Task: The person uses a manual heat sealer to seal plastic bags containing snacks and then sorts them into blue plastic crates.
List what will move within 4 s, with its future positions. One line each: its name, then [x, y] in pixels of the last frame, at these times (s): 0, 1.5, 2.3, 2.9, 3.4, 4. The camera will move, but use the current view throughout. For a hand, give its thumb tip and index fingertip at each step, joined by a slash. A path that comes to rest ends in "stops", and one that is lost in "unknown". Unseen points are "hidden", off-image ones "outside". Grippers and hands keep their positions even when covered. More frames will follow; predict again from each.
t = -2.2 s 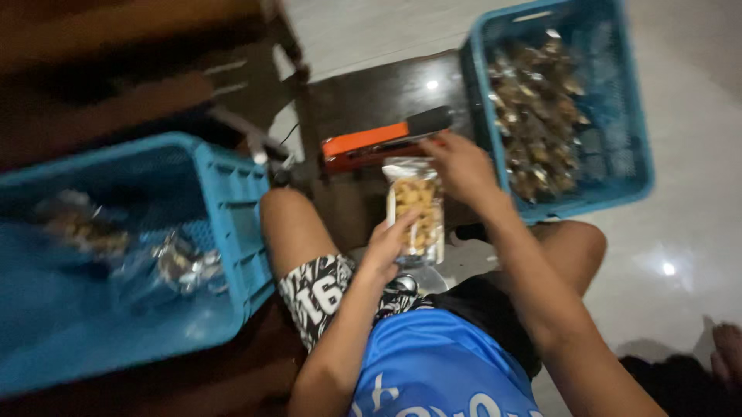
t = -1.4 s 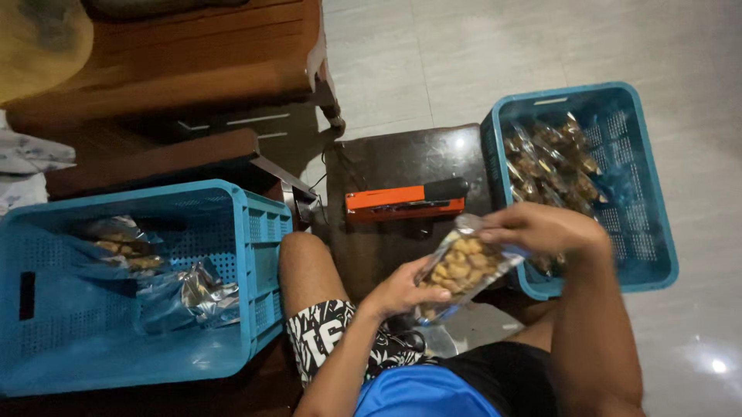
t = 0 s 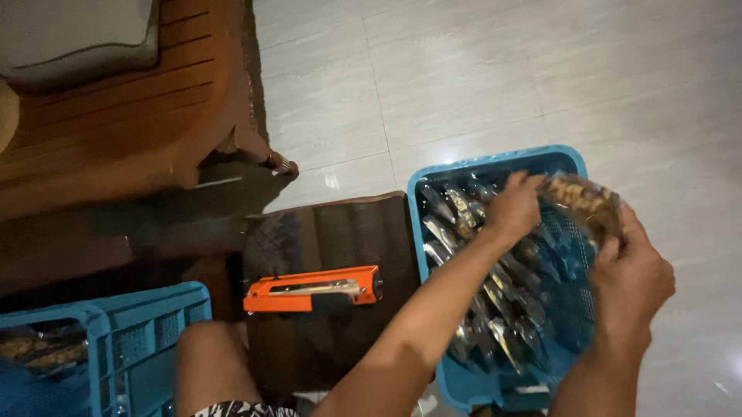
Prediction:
clear snack pouch: [41, 345] [41, 345] [41, 345] [41, 345] [41, 345] outside
left hand: [532, 203]/[539, 176] [582, 270]/[587, 245] [122, 398]/[112, 380] outside outside outside
right hand: [609, 231]/[619, 207] [577, 245]/[600, 218] outside/[126, 399] outside outside [21, 391]/[41, 384]

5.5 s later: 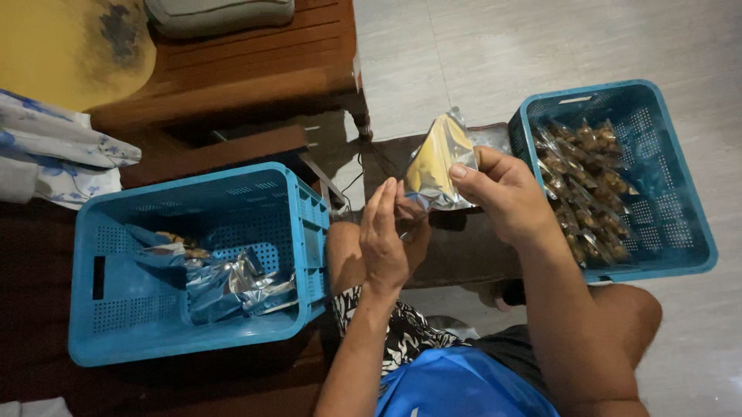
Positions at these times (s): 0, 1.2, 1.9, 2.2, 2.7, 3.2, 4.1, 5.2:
clear snack pouch: [438, 166] [432, 169] [433, 165] [438, 193] [460, 226] [500, 262] [456, 252] [450, 254]
orange heat sealer: [460, 214] [460, 214] [460, 214] [460, 214] [460, 214] [460, 214] [452, 198] [449, 201]
left hand: [422, 214]/[389, 180] [420, 212]/[385, 180] [436, 201]/[392, 172] [450, 215]/[450, 197] [466, 230]/[474, 228] [508, 250]/[516, 258] [464, 232]/[476, 234] [459, 235]/[470, 237]
right hand: [460, 169]/[449, 171] [447, 170]/[439, 172] [468, 155]/[457, 170] [456, 154]/[485, 103] [506, 153]/[524, 121] [505, 176]/[529, 143] [504, 181]/[528, 154] [500, 186]/[528, 161]

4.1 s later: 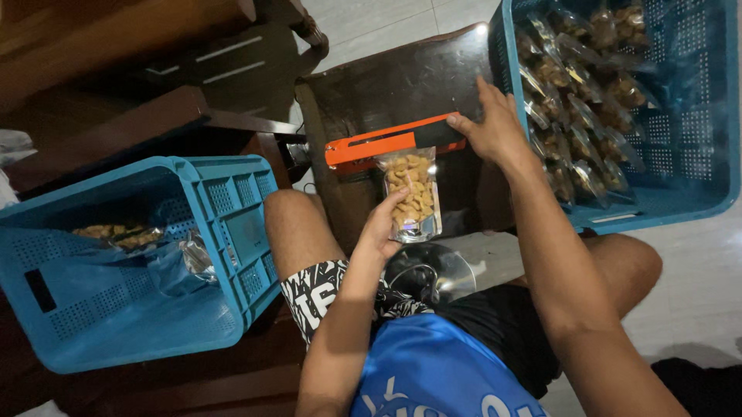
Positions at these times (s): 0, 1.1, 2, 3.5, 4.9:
clear snack pouch: [412, 195] [405, 197] [403, 198] [400, 248] [684, 160]
left hand: [406, 189]/[421, 186] [400, 193]/[416, 191] [399, 192]/[415, 186] [397, 259]/[413, 253] [579, 189]/[574, 192]
right hand: [450, 121]/[482, 77] [448, 125]/[484, 84] [447, 124]/[486, 84] [420, 187]/[413, 173] [726, 184]/[726, 146]

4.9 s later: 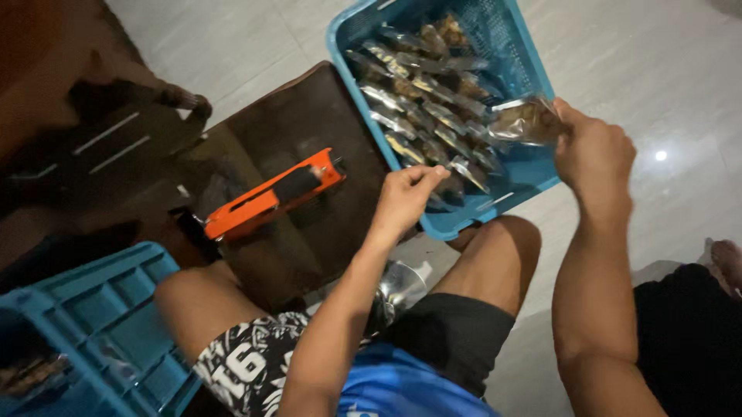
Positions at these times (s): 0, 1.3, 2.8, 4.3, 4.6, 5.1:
clear snack pouch: [32, 373] [32, 373] [32, 373] [73, 214] [221, 179] [391, 165]
left hand: [442, 171]/[445, 174] [420, 110]/[424, 104] outside [97, 263]/[6, 278] [207, 212]/[218, 189] [367, 172]/[388, 170]
right hand: [562, 134]/[551, 101] [516, 107]/[522, 87] outside [21, 267]/[42, 268] [176, 165]/[171, 129] [373, 136]/[378, 101]

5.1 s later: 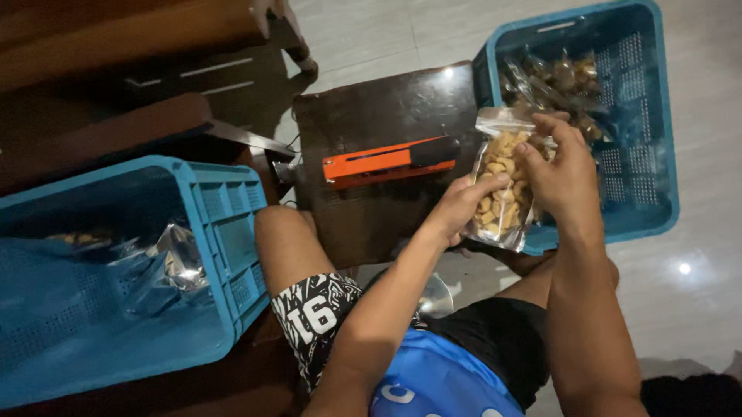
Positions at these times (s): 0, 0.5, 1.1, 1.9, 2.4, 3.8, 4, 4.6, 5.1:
clear snack pouch: [506, 180] [439, 207] [417, 211] [409, 213] [406, 215] [423, 239] [424, 243] [422, 245] [416, 217]
left hand: [503, 178]/[514, 183] [432, 199]/[445, 202] [411, 200]/[423, 202] [404, 205]/[418, 207] [401, 205]/[415, 206] [418, 236]/[430, 244] [422, 239]/[434, 246] [427, 246]/[434, 247] [410, 216]/[421, 221]
right hand: [520, 148]/[536, 117] [472, 145]/[490, 117] [455, 143]/[479, 115] [456, 147]/[483, 117] [452, 150]/[488, 120] [449, 187]/[447, 170] [433, 200]/[427, 182] [425, 204]/[424, 193] [460, 149]/[474, 133]

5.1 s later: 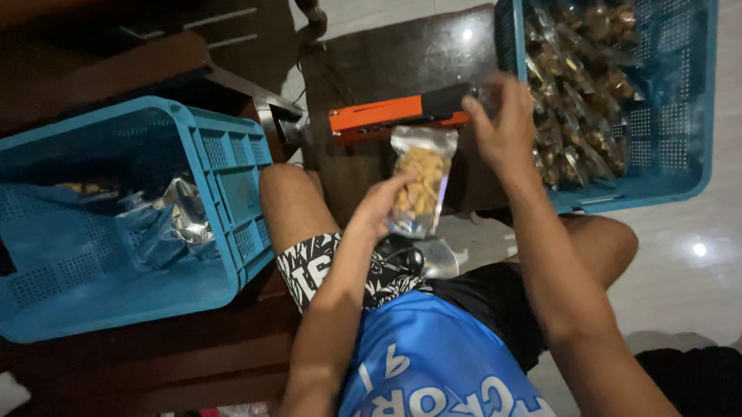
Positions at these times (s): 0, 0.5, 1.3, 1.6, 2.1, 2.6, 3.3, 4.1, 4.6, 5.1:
clear snack pouch: [420, 182] [409, 169] [406, 170] [407, 169] [426, 193] [428, 215] [692, 130] [670, 130] [661, 133] [638, 115]
orange heat sealer: [400, 116] [391, 119] [392, 119] [394, 118] [392, 128] stops
left hand: [413, 176]/[424, 183] [403, 154]/[418, 156] [401, 153]/[415, 155] [400, 153]/[415, 155] [425, 192]/[428, 194] [423, 236]/[433, 205] [576, 152]/[568, 152] [608, 172]/[594, 181] [620, 167]/[616, 177] [628, 142]/[618, 160]
right hand: [468, 105]/[485, 88] [453, 99]/[482, 68] [453, 100]/[486, 75] [454, 99]/[489, 72] [457, 108]/[503, 69] [449, 192]/[428, 173] [737, 160]/[735, 119] [692, 156]/[705, 134] [694, 138]/[693, 153] [668, 117]/[683, 109]

